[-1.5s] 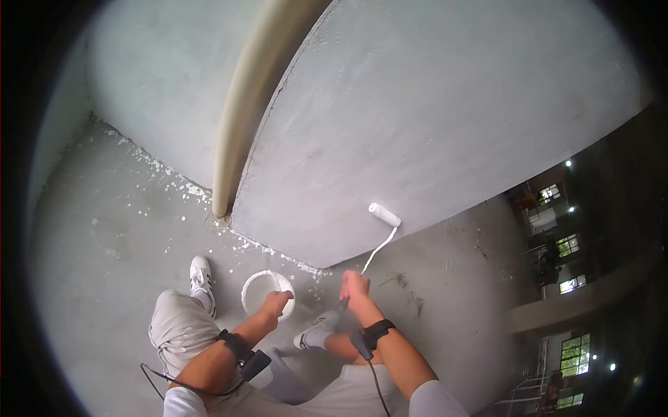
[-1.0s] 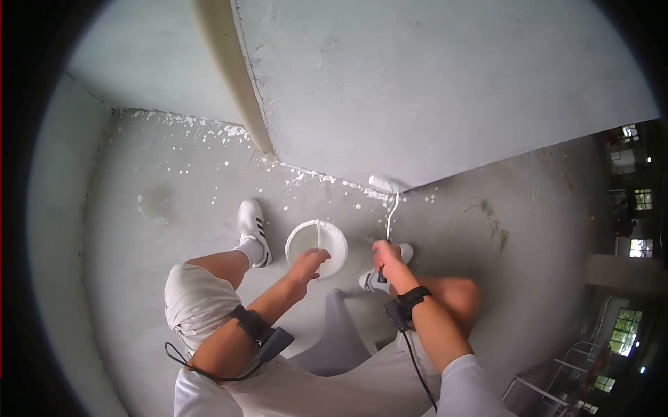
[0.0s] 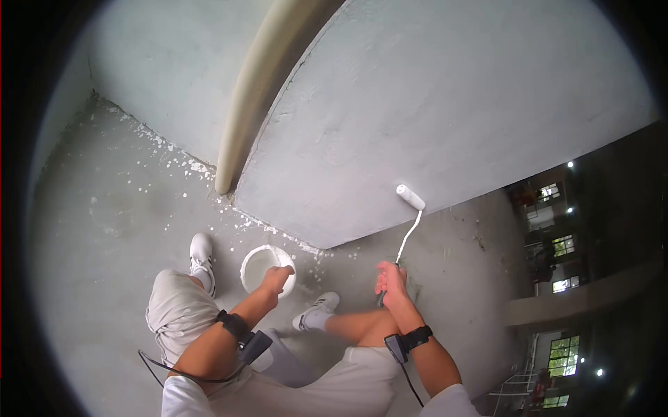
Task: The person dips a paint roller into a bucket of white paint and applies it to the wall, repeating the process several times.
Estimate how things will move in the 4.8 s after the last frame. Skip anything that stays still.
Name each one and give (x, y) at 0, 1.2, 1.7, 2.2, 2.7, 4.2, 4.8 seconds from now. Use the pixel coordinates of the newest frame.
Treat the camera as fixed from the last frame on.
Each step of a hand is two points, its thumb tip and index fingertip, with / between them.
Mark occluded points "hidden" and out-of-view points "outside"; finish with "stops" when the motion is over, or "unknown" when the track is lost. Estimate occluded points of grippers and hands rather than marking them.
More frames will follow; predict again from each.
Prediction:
small paint roller with dark handle: (411, 229) (361, 238) (336, 246) (417, 208) (508, 174) (339, 222) (301, 222)
right hand: (379, 265)/(389, 273) (330, 270)/(333, 273) (320, 277)/(325, 280) (389, 248)/(396, 256) (453, 196)/(464, 208) (321, 260)/(324, 271) (316, 261)/(323, 260)

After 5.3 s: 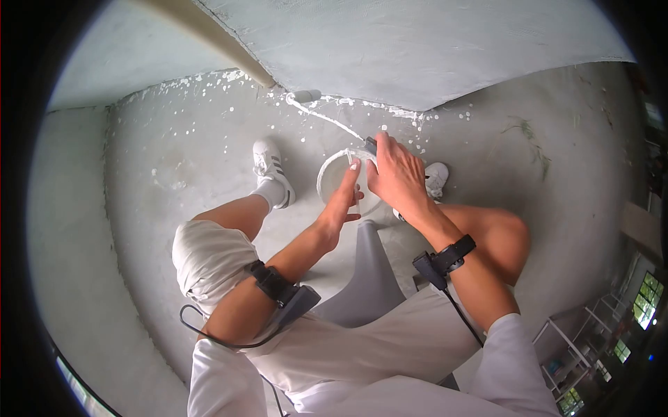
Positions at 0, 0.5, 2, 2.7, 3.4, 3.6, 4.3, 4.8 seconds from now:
small paint roller with dark handle: (329, 119) (326, 117) (348, 111) (351, 105) (393, 138) (391, 139) (382, 112) (392, 97)
white paint bucket: (350, 181) (347, 172) (339, 178) (356, 174) (350, 184) (350, 191) (322, 174) (328, 193)
left hand: (355, 165)/(357, 185) (381, 183)/(366, 191) (378, 184)/(358, 191) (398, 192)/(374, 188) (374, 184)/(366, 195) (366, 184)/(366, 200) (353, 179)/(352, 191) (346, 188)/(355, 201)
right hand: (372, 161)/(382, 148) (366, 161)/(379, 147) (368, 160)/(386, 149) (366, 154)/(381, 153) (394, 142)/(388, 152) (394, 144)/(388, 152) (390, 113)/(380, 120) (415, 99)/(401, 107)

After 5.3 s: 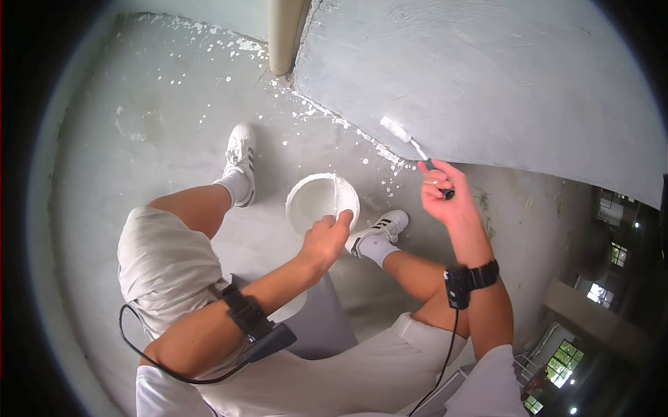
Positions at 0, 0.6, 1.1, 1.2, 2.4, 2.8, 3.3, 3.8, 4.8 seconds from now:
small paint roller with dark handle: (416, 148) (387, 149) (399, 161) (379, 170) (351, 140) (377, 138) (356, 161) (365, 172) (365, 143)
white paint bucket: (323, 207) (328, 198) (321, 201) (320, 202) (322, 192) (325, 195) (319, 190) (325, 184) (316, 196)
left hand: (346, 212)/(339, 227) (347, 203)/(338, 223) (355, 213)/(339, 210) (357, 215)/(340, 210) (343, 217)/(336, 205) (344, 216)/(337, 205) (341, 213)/(332, 200) (343, 213)/(333, 197) (337, 213)/(327, 201)
right hand: (435, 161)/(421, 162) (387, 150)/(382, 153) (400, 183)/(392, 184) (388, 183)/(380, 187) (389, 186)/(391, 194) (409, 186)/(409, 193) (391, 192)/(388, 203) (396, 196)/(402, 209) (391, 180)/(390, 176)

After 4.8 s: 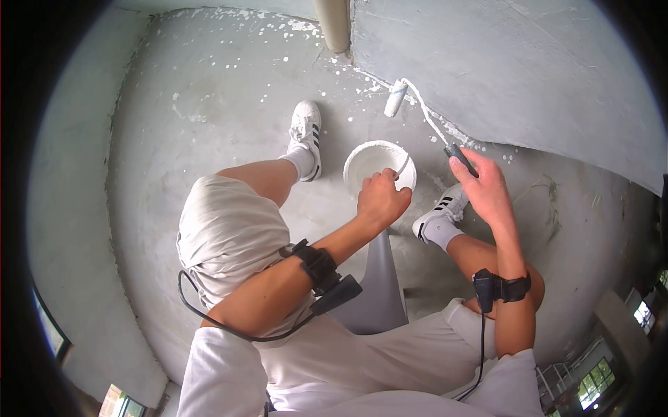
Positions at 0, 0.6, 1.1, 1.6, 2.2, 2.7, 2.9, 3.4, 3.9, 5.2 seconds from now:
small paint roller with dark handle: (428, 119) (426, 156) (462, 158) (442, 169) (436, 170) (432, 168) (426, 167) stops
white paint bucket: (380, 173) (384, 158) (380, 164) (405, 151) (417, 164) (420, 165) (422, 164) (416, 157) (417, 152) (423, 151)
left hand: (400, 192)/(391, 178) (405, 185)/(391, 169) (393, 158)/(387, 165) (395, 144)/(397, 154) (405, 150)/(408, 162) (413, 149)/(416, 166) (418, 152)/(416, 166) (401, 138)/(409, 159) (392, 135)/(412, 157) (397, 132)/(411, 148)
right hand: (456, 160)/(455, 155) (457, 186)/(463, 177) (495, 194)/(495, 197) (457, 194)/(467, 207) (449, 188)/(454, 191) (445, 178)/(447, 188) (437, 184)/(432, 184) (437, 183)/(431, 182) (432, 173)/(427, 185) (424, 189)/(425, 186)

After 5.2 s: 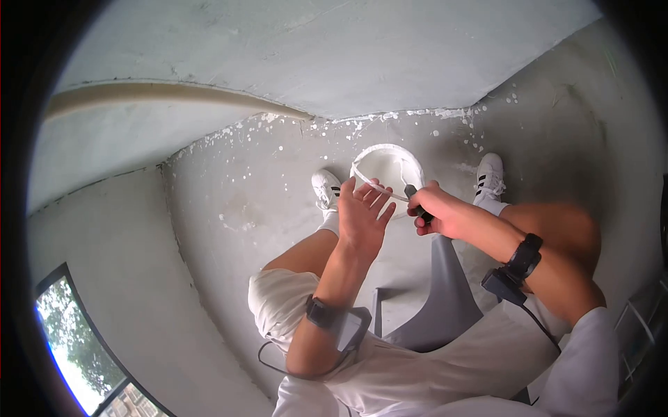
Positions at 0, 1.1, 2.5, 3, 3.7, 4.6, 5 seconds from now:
small paint roller with dark handle: (404, 182) (381, 238) (368, 242) (385, 237) (380, 246) (477, 144) (491, 144)
white paint bucket: (386, 177) (329, 227) (317, 223) (326, 216) (321, 217) (321, 217) (331, 213)
left hand: (353, 181)/(377, 181) (313, 196)/(338, 201) (293, 194)/(329, 194) (298, 193)/(338, 190) (292, 194)/(334, 190) (297, 193)/(333, 195) (302, 194)/(345, 191)
right hand: (411, 205)/(416, 200) (423, 300)/(430, 287) (410, 322)/(423, 296) (423, 314)/(421, 295) (448, 337)/(424, 313) (510, 284)/(491, 261) (517, 282)/(494, 258)

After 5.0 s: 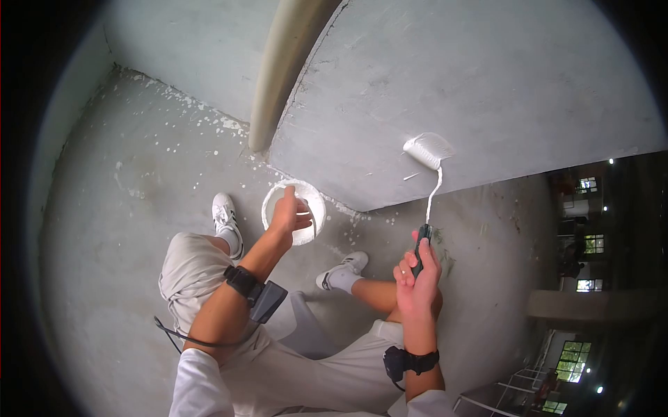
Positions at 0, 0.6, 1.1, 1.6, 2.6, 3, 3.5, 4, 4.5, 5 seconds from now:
small paint roller with dark handle: (431, 195) (399, 206) (396, 206) (435, 196) (570, 168) (587, 164) (467, 175) (390, 187) (360, 196) (383, 198)
white paint bucket: (293, 212) (299, 213) (305, 216) (285, 215) (280, 219) (284, 216) (289, 220) (291, 211) (306, 211) (308, 212)
left hand: (291, 187)/(307, 205) (294, 191)/(306, 210) (300, 196)/(307, 214) (288, 188)/(303, 206) (286, 185)/(298, 205) (289, 186)/(301, 205) (292, 187)/(307, 205) (290, 190)/(304, 208) (300, 196)/(310, 214) (301, 197)/(312, 215)
right hand: (427, 241)/(416, 236) (398, 236)/(390, 236) (400, 232)/(390, 233) (445, 227)/(432, 228) (589, 231)/(570, 227) (605, 227)/(586, 221) (488, 205)/(472, 207) (402, 203)/(394, 207) (366, 206)/(362, 210) (395, 209)/(387, 214)

